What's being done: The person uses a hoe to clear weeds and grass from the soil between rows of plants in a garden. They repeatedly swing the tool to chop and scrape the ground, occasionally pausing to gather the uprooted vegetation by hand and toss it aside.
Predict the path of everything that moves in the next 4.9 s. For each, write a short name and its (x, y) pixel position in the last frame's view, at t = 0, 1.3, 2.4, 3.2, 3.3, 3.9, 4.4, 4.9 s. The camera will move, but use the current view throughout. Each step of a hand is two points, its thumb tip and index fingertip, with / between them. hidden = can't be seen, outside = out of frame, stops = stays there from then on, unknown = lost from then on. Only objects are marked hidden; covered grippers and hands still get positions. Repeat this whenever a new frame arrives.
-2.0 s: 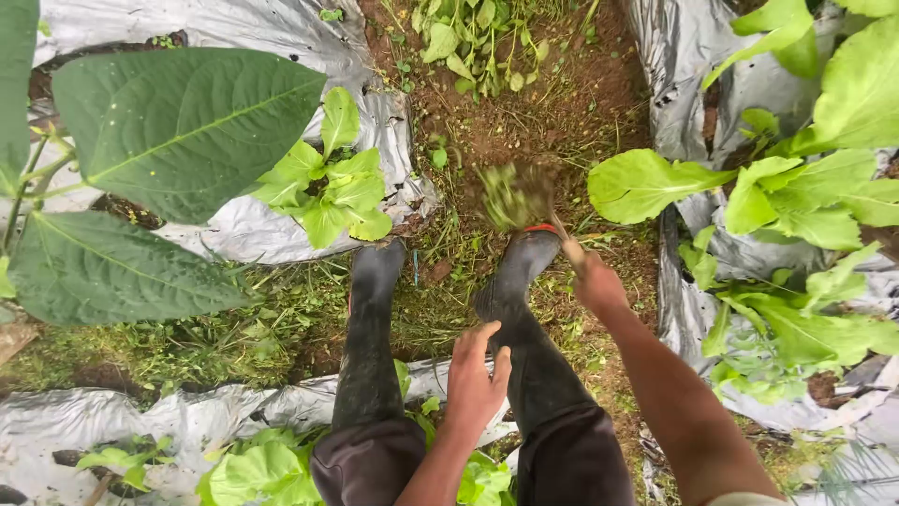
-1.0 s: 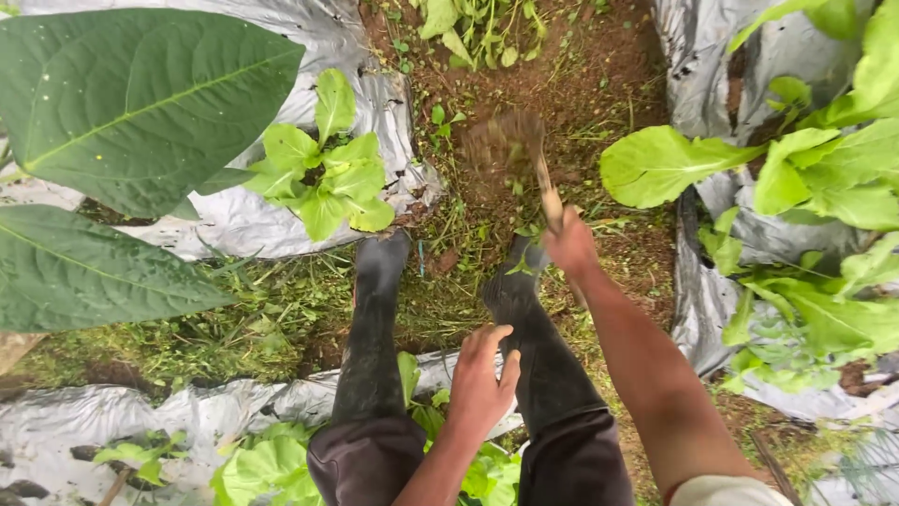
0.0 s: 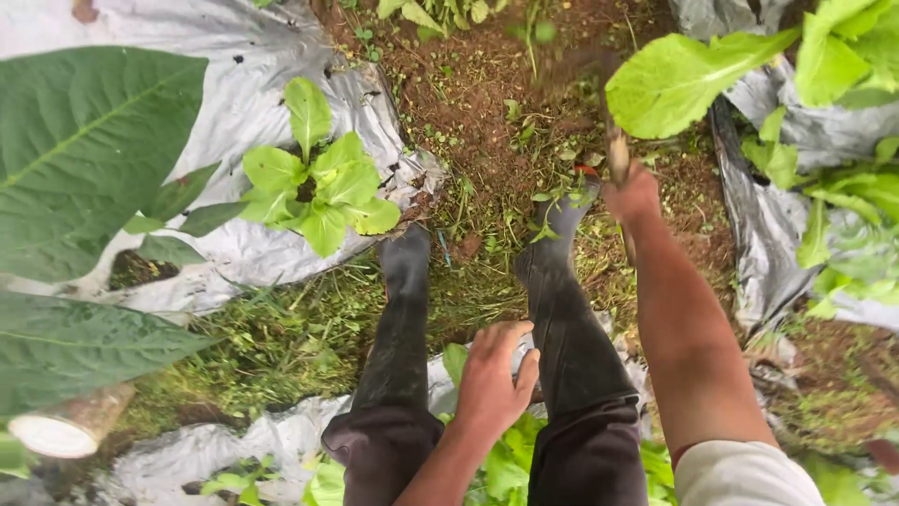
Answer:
short wooden-handled hoe: (617, 148) (581, 154) (573, 258) (544, 278) (507, 305) (556, 293) (434, 331) (539, 269)
left hand: (534, 352)/(530, 325) (519, 409)/(518, 387) (506, 408)/(505, 385) (487, 421)/(489, 398) (492, 437)/(490, 411) (434, 433)/(433, 417) (419, 452)/(421, 440) (427, 473)/(432, 456)
right hand: (616, 194)/(619, 175) (579, 198)/(581, 181) (556, 288)/(561, 268) (521, 307)/(525, 305) (490, 328)/(495, 326) (529, 302)/(537, 307) (417, 354)/(426, 354) (514, 283)/(521, 273)

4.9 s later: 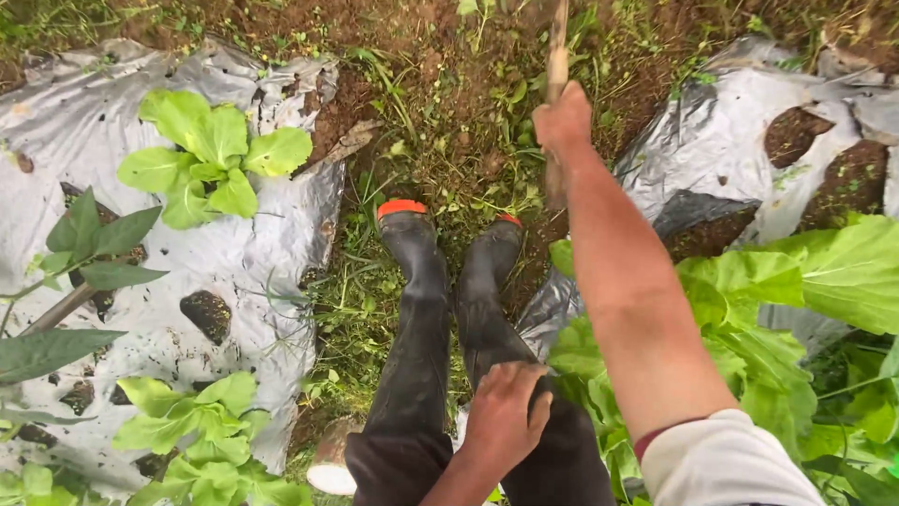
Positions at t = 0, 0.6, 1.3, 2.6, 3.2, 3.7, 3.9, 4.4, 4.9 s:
short wooden-handled hoe: (558, 67) (510, 141) (563, 173) (551, 345) (525, 346) (528, 351) (519, 350) (574, 279) (613, 243)
clump of muddy uprooted weeds: hidden hidden hidden (525, 258) (507, 247) (505, 243) (518, 220) hidden hidden
left hand: (547, 394)/(546, 371) (549, 400)/(547, 376) (541, 393)/(539, 373) (490, 255)/(491, 240) (480, 254)/(461, 240) (512, 280)/(464, 245) (521, 251)/(498, 228) (469, 308)/(473, 264) (499, 275)/(513, 257)
right hand: (542, 113)/(543, 94) (506, 183)/(517, 171) (555, 210)/(564, 204) (533, 395)/(549, 388) (512, 397)/(523, 392) (504, 403)/(510, 402) (498, 403)/(503, 403) (535, 325)/(542, 318) (567, 268)/(572, 277)

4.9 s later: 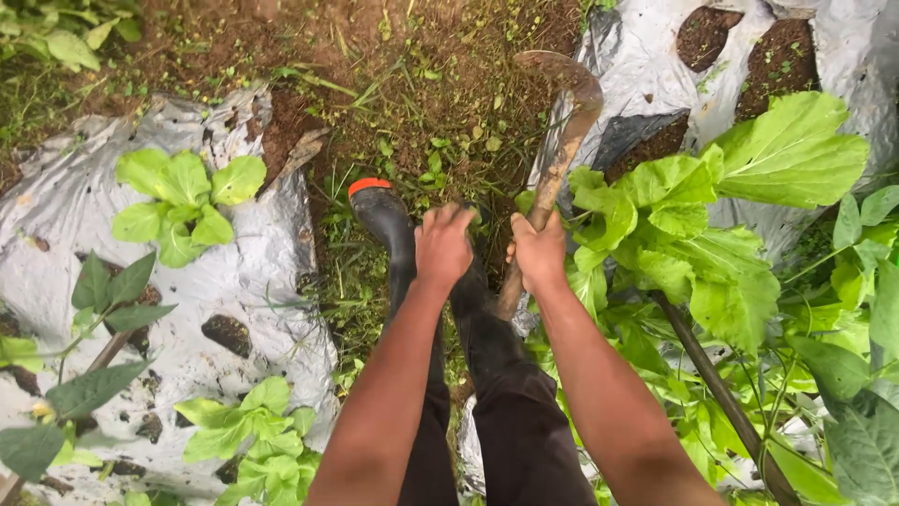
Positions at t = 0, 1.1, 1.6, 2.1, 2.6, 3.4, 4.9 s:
short wooden-handled hoe: (551, 183) (521, 122) (533, 109) (535, 88) (507, 111) (507, 254) (529, 191)
left hand: (467, 237)/(475, 218) (480, 70)/(489, 69) (436, 215)/(441, 177) (451, 283)/(455, 263) (468, 305)/(474, 287) (362, 252)/(349, 232) (408, 198)/(414, 195)
right hand: (516, 215)/(524, 223) (503, 153)/(515, 152) (507, 135)/(517, 131) (510, 114)/(522, 108) (500, 150)/(513, 144) (503, 304)/(523, 293) (512, 248)/(523, 244)

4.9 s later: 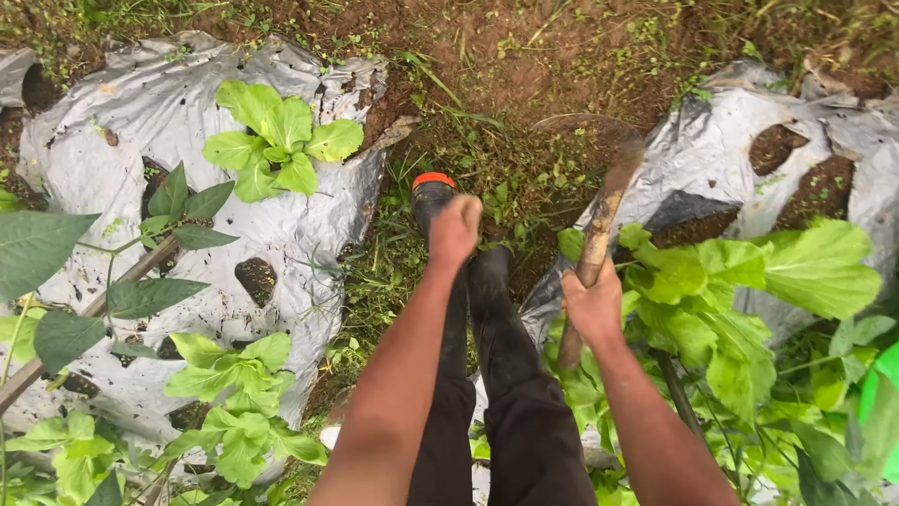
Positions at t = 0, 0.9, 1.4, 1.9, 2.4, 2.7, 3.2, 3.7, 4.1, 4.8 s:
short wooden-handled hoe: (600, 229) (514, 149) (548, 166) (560, 168) outside outside outside outside outside outside
left hand: (479, 201)/(480, 200) (433, 134)/(433, 136) (484, 198)/(479, 170) (482, 260)/(479, 257) (381, 248)/(360, 188) (322, 129)/(306, 99) outside outside outside outside
right hand: (568, 274)/(578, 274) (503, 179)/(507, 173) (537, 207)/(547, 202) (550, 224)/(567, 220) (394, 74)/(415, 70) outside outside outside outside (366, 28)/(369, 8)

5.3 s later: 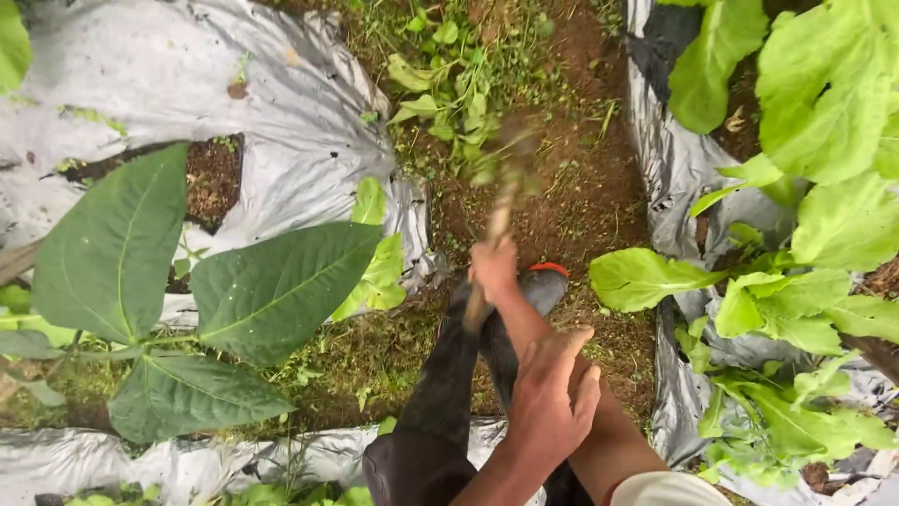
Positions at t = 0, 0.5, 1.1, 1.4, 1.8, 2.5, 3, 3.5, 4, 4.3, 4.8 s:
short wooden-handled hoe: (500, 218) (527, 177) (503, 179) (500, 191) (527, 174) (508, 131) (474, 147) (517, 117) (517, 112) (505, 128) (540, 169)
left hand: (595, 366)/(589, 330) (582, 363)/(580, 326) (550, 328)/(543, 297) (549, 331)/(542, 300) (600, 348)/(588, 308) (577, 257)/(563, 221) (562, 234)/(546, 197) (572, 229)/(553, 191) (580, 219)/(564, 179) (585, 214)/(568, 175) (597, 210)/(580, 168)
right hand: (481, 248)/(482, 242) (494, 187)/(506, 191) (479, 211)/(485, 204) (482, 227)/(488, 221) (511, 205)/(525, 207) (476, 164)/(473, 154) (453, 176)/(465, 178) (478, 139)/(506, 121) (504, 147)/(517, 139) (496, 165)/(506, 156) (547, 202)/(555, 185)

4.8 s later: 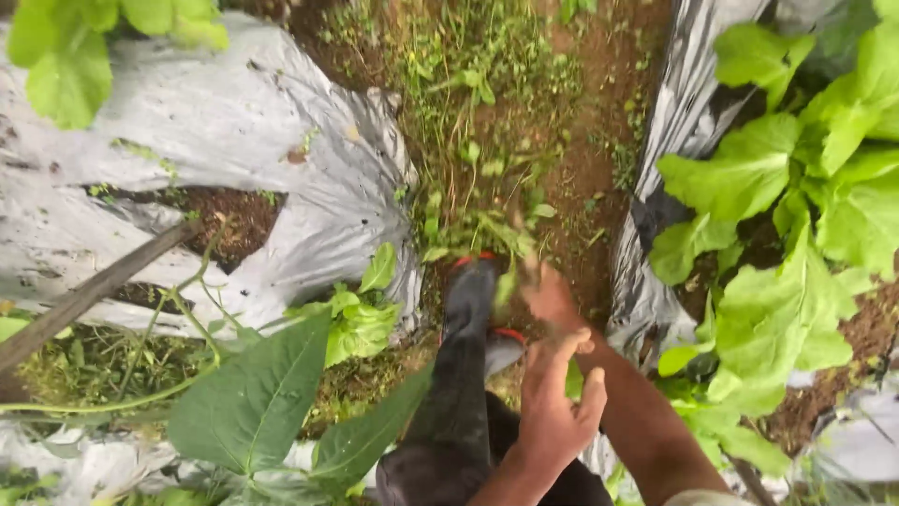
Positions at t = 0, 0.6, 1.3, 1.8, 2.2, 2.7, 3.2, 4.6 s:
short wooden-handled hoe: (527, 256) (580, 149) (582, 148) (550, 109) (552, 88) (535, 160) (544, 167) (574, 191)
left hand: (593, 370)/(588, 336) (603, 367)/(597, 331) (595, 335)/(584, 300) (587, 331)/(575, 295) (581, 313)/(567, 276) (594, 308)/(579, 278) (595, 311)/(579, 277) (584, 313)/(574, 279)
right hand: (528, 288)/(536, 271) (554, 191)/(567, 174) (555, 183)/(567, 178) (526, 154)/(535, 140) (537, 132)/(546, 120) (549, 207)/(547, 197) (552, 205)/(555, 196) (585, 221)/(598, 203)

